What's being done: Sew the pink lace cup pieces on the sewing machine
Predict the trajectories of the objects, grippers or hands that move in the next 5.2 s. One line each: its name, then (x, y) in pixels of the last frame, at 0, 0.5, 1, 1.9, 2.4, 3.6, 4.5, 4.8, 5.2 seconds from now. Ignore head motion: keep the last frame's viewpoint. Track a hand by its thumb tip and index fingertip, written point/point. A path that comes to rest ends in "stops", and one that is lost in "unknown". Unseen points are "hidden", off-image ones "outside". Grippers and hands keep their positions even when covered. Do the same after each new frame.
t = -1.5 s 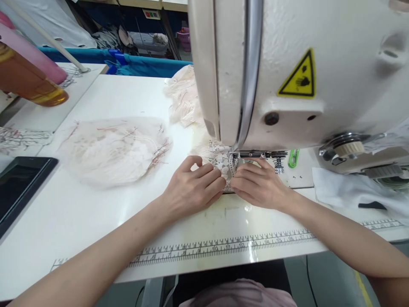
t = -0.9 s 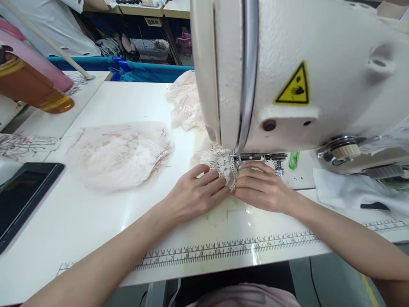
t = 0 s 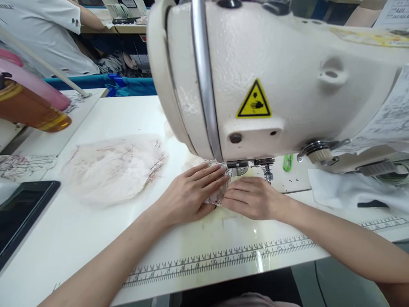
pink lace cup piece: (216, 181) (217, 180) (215, 178) (207, 167) (205, 163) (199, 160) stops
left hand: (215, 197)/(229, 178) (218, 196)/(230, 175) (223, 197)/(231, 175) (222, 191)/(228, 182) (219, 185)/(224, 178) (225, 185)/(227, 170) stops
right hand: (226, 200)/(226, 203) (231, 194)/(227, 199) (240, 183)/(235, 191) (235, 186)/(228, 190) (236, 182)/(227, 186) (237, 180)/(231, 172) (237, 180)/(233, 171) (236, 182)/(232, 171) (234, 185)/(230, 169)

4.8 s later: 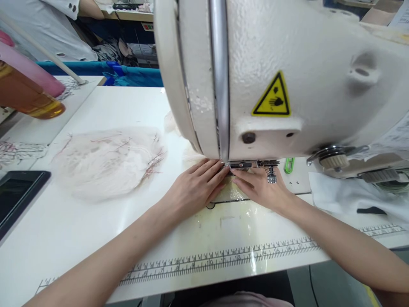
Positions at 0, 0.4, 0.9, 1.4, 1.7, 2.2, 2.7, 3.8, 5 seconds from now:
pink lace cup piece: (109, 163) (109, 163) (109, 163) (109, 163) (100, 158) (118, 164) (90, 248) (222, 204) (219, 189)
left hand: (225, 184)/(229, 169) (226, 184)/(229, 170) (227, 184)/(228, 169) (223, 184)/(225, 170) (157, 166)/(156, 163) (106, 163)/(117, 167) (123, 199)/(153, 182) (231, 193)/(235, 175) (232, 227)/(232, 219)
right hand: (237, 182)/(232, 170) (234, 184)/(231, 169) (236, 182)/(231, 168) (239, 175)/(238, 172) (240, 175)/(242, 174) (240, 174)/(242, 173) (244, 167)/(241, 169) (240, 171)/(232, 169) (253, 182)/(241, 193)

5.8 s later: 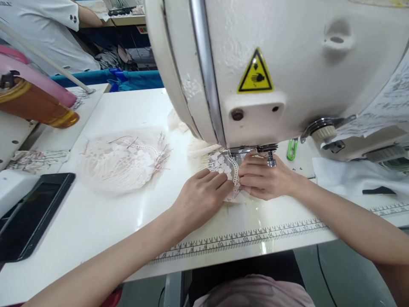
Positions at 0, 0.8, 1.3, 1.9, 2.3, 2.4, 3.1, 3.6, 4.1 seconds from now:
pink lace cup piece: (220, 173) (219, 173) (219, 171) (215, 167) (214, 165) (214, 165) (214, 164) (213, 159) (211, 158)
left hand: (229, 188)/(228, 191) (226, 190)/(233, 185) (228, 187)/(236, 179) (223, 185)/(225, 185) (216, 179)/(224, 176) (214, 179)/(224, 175) (227, 181)/(233, 164) (228, 178)/(235, 162) (222, 177)/(229, 172)
right hand: (243, 184)/(241, 184) (240, 184)/(236, 182) (242, 174)/(238, 175) (237, 181)/(232, 184) (238, 175)/(231, 180) (238, 175)/(231, 180) (245, 166)/(238, 172) (245, 162)/(239, 169) (244, 167)/(231, 172)

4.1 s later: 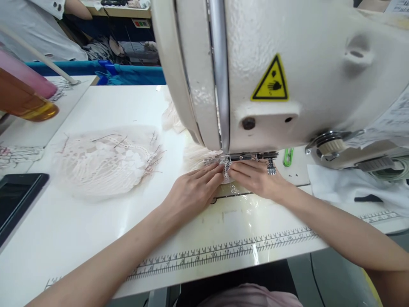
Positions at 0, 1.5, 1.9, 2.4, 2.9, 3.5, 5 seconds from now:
pink lace cup piece: (208, 162) (203, 159) (204, 160) (203, 159) (203, 156) (200, 155) (199, 152)
left hand: (219, 182)/(226, 178) (227, 181)/(231, 167) (225, 184)/(232, 175) (217, 177)/(223, 173) (218, 183)/(230, 171) stops
right hand: (242, 173)/(228, 177) (242, 166)/(234, 173) (244, 168)/(236, 169) (237, 176)/(228, 178) (231, 188)/(229, 184) (234, 186)/(230, 182) (238, 176)/(233, 168)

